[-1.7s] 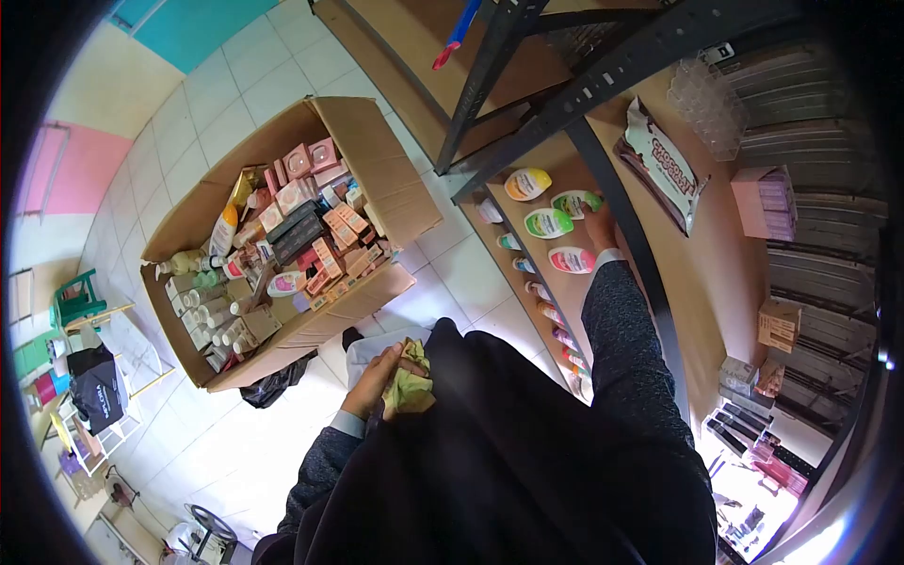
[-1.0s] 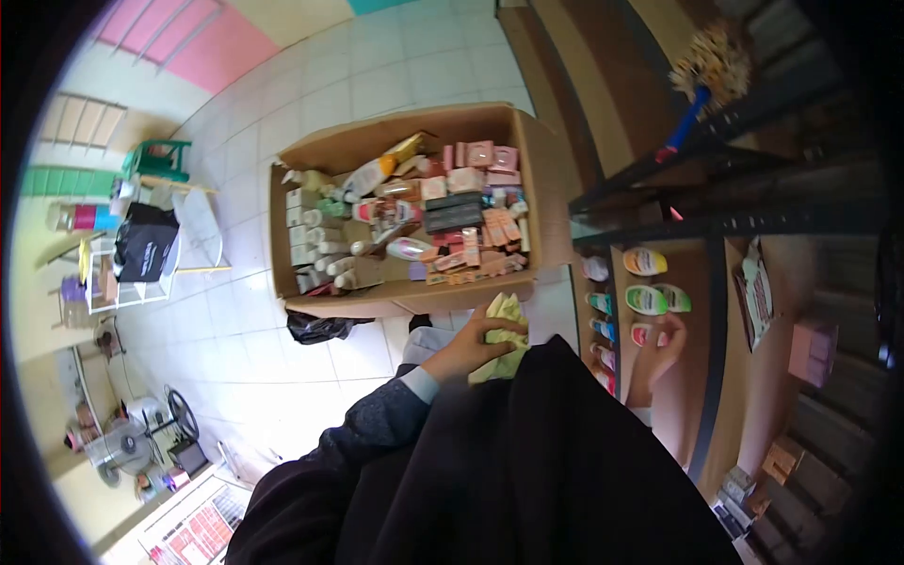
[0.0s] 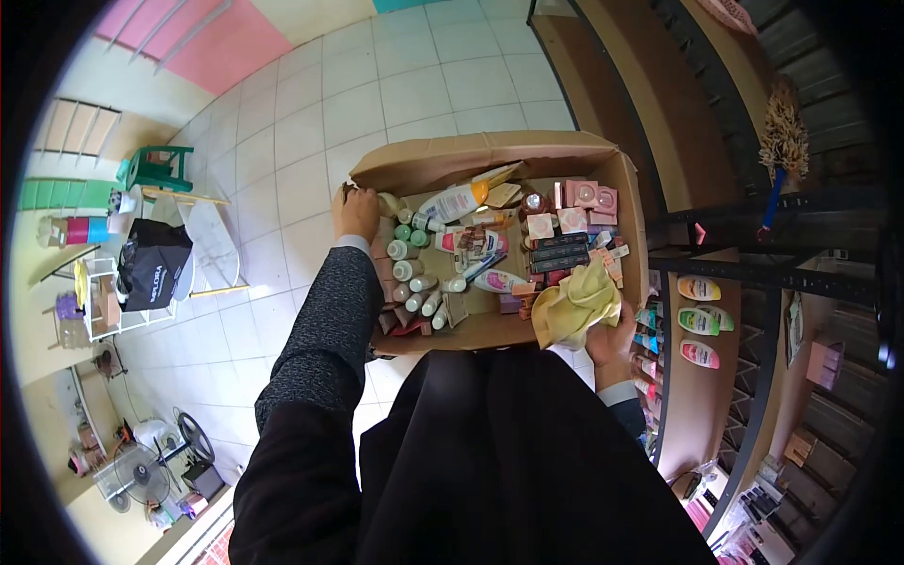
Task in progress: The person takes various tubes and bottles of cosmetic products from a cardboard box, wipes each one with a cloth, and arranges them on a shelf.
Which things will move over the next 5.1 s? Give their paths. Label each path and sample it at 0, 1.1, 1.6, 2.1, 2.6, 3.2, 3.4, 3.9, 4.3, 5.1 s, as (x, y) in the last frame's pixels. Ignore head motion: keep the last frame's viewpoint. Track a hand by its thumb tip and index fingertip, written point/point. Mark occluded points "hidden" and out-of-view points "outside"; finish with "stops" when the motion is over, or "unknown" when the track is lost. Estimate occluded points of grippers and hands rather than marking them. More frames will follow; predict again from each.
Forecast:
yellow cloth: (576, 305) (588, 328) (643, 300) (635, 330) (677, 374) (688, 422) (678, 454) (689, 413) (681, 391) (677, 407)
yellow pump bottle: (384, 203) (555, 321) (607, 327) (619, 347) (652, 357) (676, 404) (691, 421) (702, 405) (695, 383) (695, 383)
left hand: (370, 200)/(369, 195) (565, 232)/(601, 247) (634, 253)/(650, 259) (681, 346)/(676, 324) (670, 347)/(669, 317) (694, 404)/(696, 376) (702, 424)/(701, 406) (670, 441)/(671, 420) (630, 446)/(626, 429) (595, 372)/(590, 357)
right hand: (618, 296)/(601, 276) (584, 264)/(558, 254) (672, 298)/(633, 270) (642, 329)/(633, 299) (680, 372)/(700, 350) (685, 424)/(692, 398) (679, 447)/(698, 414) (694, 406)/(704, 403) (687, 382)/(697, 380) (703, 398)/(684, 389)

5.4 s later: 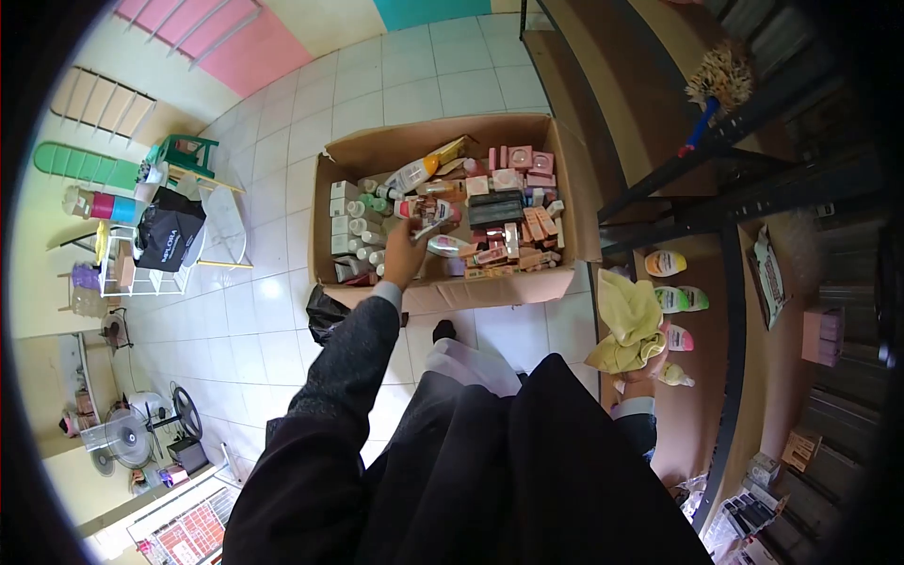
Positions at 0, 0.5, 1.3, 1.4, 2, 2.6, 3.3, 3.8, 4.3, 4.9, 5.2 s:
yellow cloth: (627, 322) (577, 272) (531, 254) (535, 259) (466, 192) (531, 259) (494, 333) (569, 298) (567, 286) (562, 381) (526, 387)
white lotion bottle with orange cap: (410, 177) (418, 172) (420, 185) (424, 180) (452, 179) (501, 249) (531, 273) (519, 293) (545, 317) (676, 378) (707, 342)
left hand: (425, 234)/(418, 223) (411, 190)/(406, 167) (408, 199)/(412, 170) (410, 199)/(413, 172) (435, 193)/(473, 202) (503, 246)/(499, 249) (550, 303)/(537, 251) (528, 278)/(528, 263) (551, 335)/(557, 301) (572, 409)/(560, 378) (542, 399)/(518, 389)
right hand: (667, 322)/(643, 303) (625, 273)/(594, 251) (566, 247)/(544, 235) (568, 251)/(549, 240) (447, 224)/(449, 200) (529, 251)/(531, 244) (533, 306)/(514, 298) (593, 311)/(587, 300) (563, 320)/(595, 308) (693, 386)/(699, 381) (723, 369)/(723, 364)

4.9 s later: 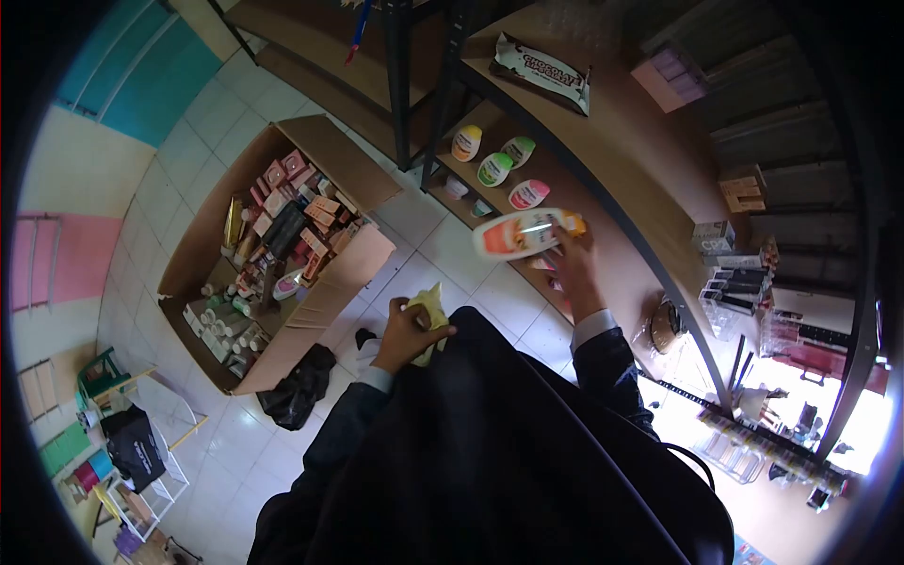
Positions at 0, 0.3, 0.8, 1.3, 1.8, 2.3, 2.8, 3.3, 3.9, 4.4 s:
yellow cloth: (427, 319) (409, 345) (400, 348) (394, 336) (352, 294) (345, 225) (328, 247) (339, 265) (429, 484) (430, 541)
white lotion bottle with orange cap: (527, 233) (552, 175) (504, 115) (491, 126) stops
gold body serum tube: (232, 225) (232, 225) (232, 225) (232, 225) (232, 225) (232, 225) (236, 216) (188, 238) (382, 443) (426, 490)
left hand: (453, 335)/(426, 317) (429, 345)/(407, 351) (412, 345)/(402, 361) (412, 341)/(402, 354) (384, 312)/(361, 311) (243, 255)/(241, 252) (233, 233)/(226, 224) (196, 249)/(193, 242) (362, 460)/(391, 447) (404, 507)/(431, 492)
right hand: (550, 227)/(557, 216) (589, 184)/(587, 180) (514, 112)/(522, 106) (489, 127)/(495, 114) (438, 186)/(436, 170) (351, 218)/(344, 217) (334, 250)/(332, 248) (337, 286)/(346, 266) (436, 506)/(440, 474) (425, 554)/(434, 543)

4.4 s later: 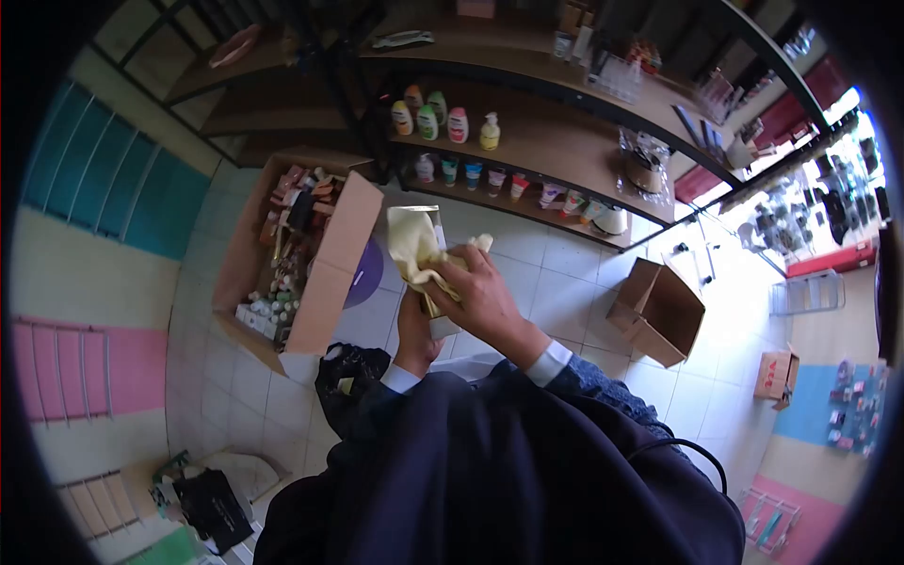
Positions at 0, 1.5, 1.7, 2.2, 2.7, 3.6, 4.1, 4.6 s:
yellow cloth: (421, 254) (465, 307) (486, 288) (474, 266) (437, 241) hidden hidden hidden
gold body serum tube: (427, 261) (401, 266) (388, 264) (448, 275) (412, 236) (455, 216) (456, 206) (466, 212)
red and orange tube: (518, 188) (518, 188) (518, 188) (518, 188) (518, 188) (517, 186) (518, 198) (519, 138)
left hand: (409, 277)/(433, 265) (412, 290)/(395, 265) (386, 278)/(393, 258) (441, 285)/(460, 281) (408, 237)/(425, 237) (455, 220)/(454, 218) (455, 211)/(456, 207) (465, 219)/(462, 207)
right hand: (430, 290)/(431, 266) (475, 294)/(452, 296) (506, 273)/(479, 272) (478, 282)/(467, 282) (454, 243)/(463, 232) (523, 191)/(527, 180) (525, 196)/(525, 183) (524, 131)/(529, 115)

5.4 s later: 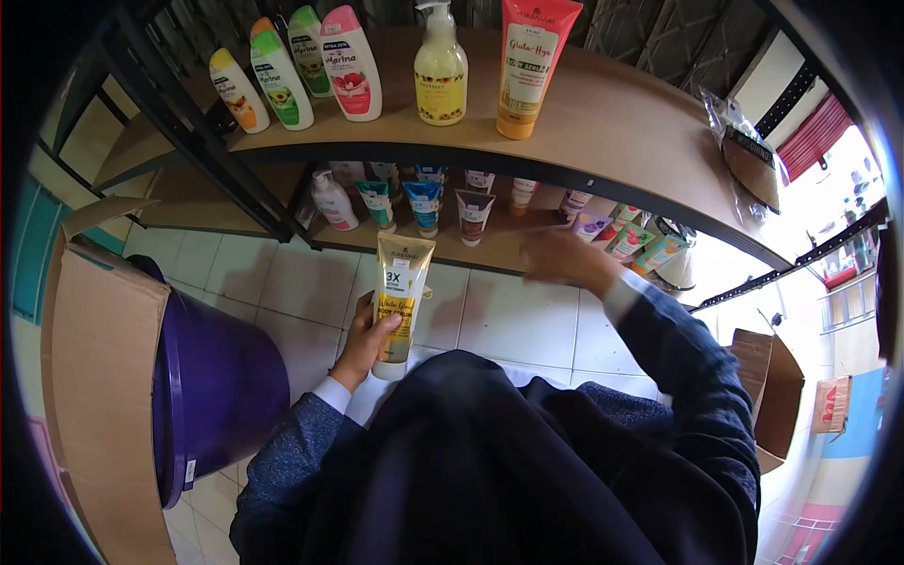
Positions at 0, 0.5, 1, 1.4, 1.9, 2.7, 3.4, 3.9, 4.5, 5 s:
yellow cloth: hidden hidden hidden hidden hidden (419, 307) (392, 298) (329, 242) (281, 253) (249, 251)
gold body serum tube: (398, 301) (389, 297) (418, 298) (430, 306) (420, 300) (482, 282) (531, 223) stops
red and orange tube: (523, 195) (520, 198) (677, 156) (557, 38) (531, 15) hidden hidden (512, 10) stops
left hand: (391, 317)/(393, 299) (385, 318)/(381, 298) (407, 318)/(405, 296) (421, 330)/(421, 306) (417, 329)/(415, 302) (436, 312)/(428, 296) (396, 299)/(398, 282) (336, 303)/(308, 230) (70, 396)/(69, 390) (83, 391)/(86, 392)
right hand: (532, 278)/(531, 261) (522, 206)/(521, 186) (697, 151)/(698, 120) (556, 20)/(570, 5) (534, 22)/(541, 1) (475, 321)/(479, 283) (527, 244)/(542, 222) (359, 229)/(345, 224) (278, 206)/(280, 203) (236, 204)/(247, 199)

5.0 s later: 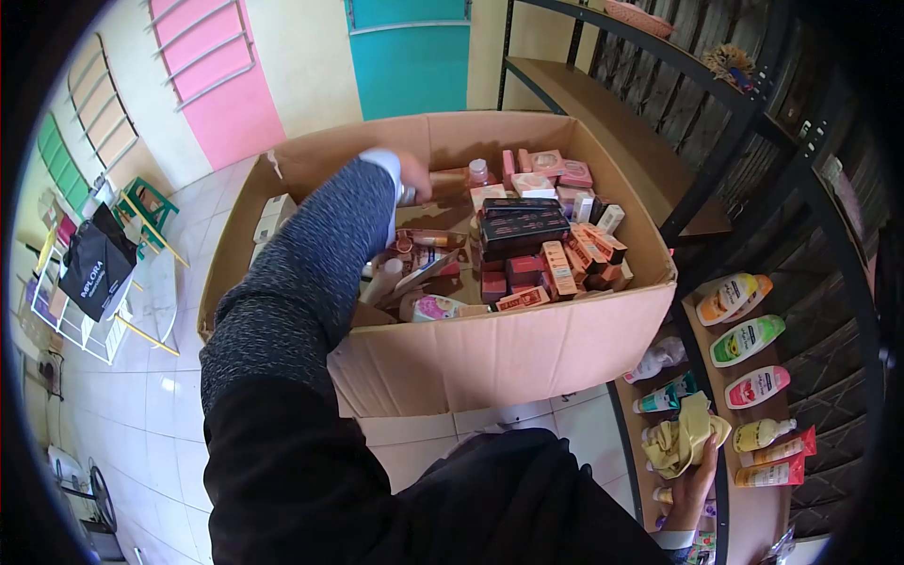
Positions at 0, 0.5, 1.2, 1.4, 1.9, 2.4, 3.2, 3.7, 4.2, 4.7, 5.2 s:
yellow cloth: (685, 436) (826, 372) (693, 515) (761, 480) (692, 497) (653, 511) (693, 477) (646, 461) (626, 483) (629, 484) (624, 478)
gold body serum tube: (435, 185) (765, 186) (736, 441) (723, 485) (681, 466) (665, 468) (653, 476) (627, 490) (680, 499) (696, 488) (692, 482)
left hand: (420, 202)/(412, 200) (818, 158)/(775, 143) (735, 435)/(734, 440) (728, 485)/(731, 469) (690, 448)/(698, 453) (655, 458)/(668, 470) (656, 460)/(663, 476) (639, 481)/(629, 491) (638, 473)/(623, 486) (631, 489)/(613, 496) (621, 486)/(606, 490)
right hand: (716, 437)/(706, 417) (844, 404)/(841, 373) (690, 523)/(702, 501) (758, 488)/(767, 472) (695, 497)/(706, 479) (638, 519)/(652, 515) (696, 474)/(705, 467) (691, 477)/(692, 464) (699, 514)/(700, 506) (729, 491)/(730, 488) (712, 482)/(716, 480)

